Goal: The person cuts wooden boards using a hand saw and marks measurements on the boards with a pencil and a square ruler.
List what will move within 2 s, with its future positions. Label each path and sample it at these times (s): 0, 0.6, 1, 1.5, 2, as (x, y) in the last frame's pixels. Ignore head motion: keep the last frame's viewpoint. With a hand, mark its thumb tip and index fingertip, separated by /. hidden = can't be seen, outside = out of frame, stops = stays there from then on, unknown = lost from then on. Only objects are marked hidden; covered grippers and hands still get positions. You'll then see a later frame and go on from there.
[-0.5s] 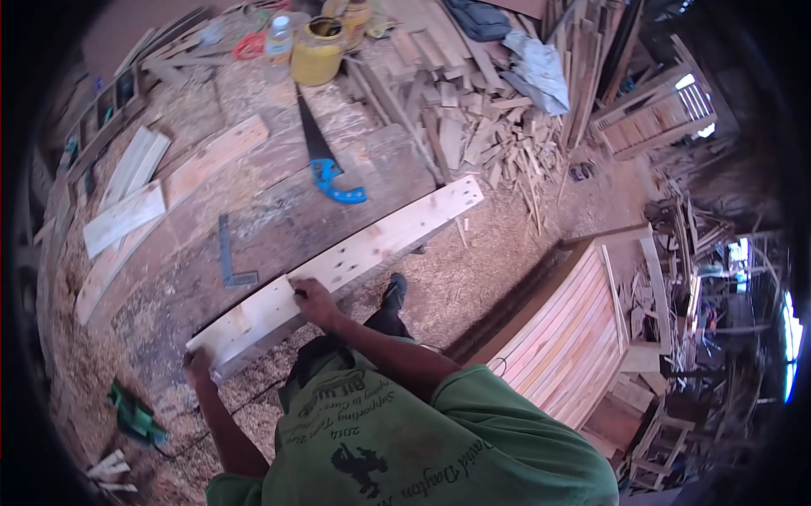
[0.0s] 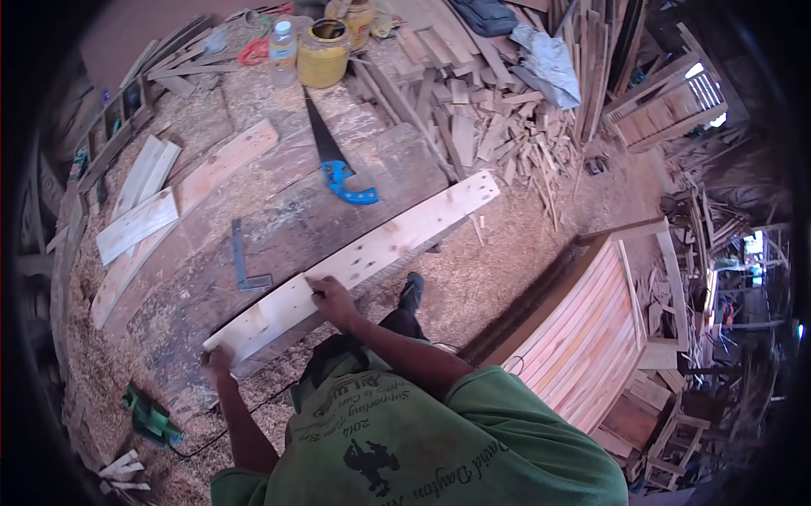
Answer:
yellow pencil: hidden hidden hidden (602, 402) (319, 292)
left hand: (215, 345)/(213, 343) (214, 332)/(209, 355) stops
right hand: (314, 296)/(306, 279) (312, 296)/(308, 279) (482, 273)/(479, 198) (490, 325)/(530, 284) (333, 307)/(330, 297)

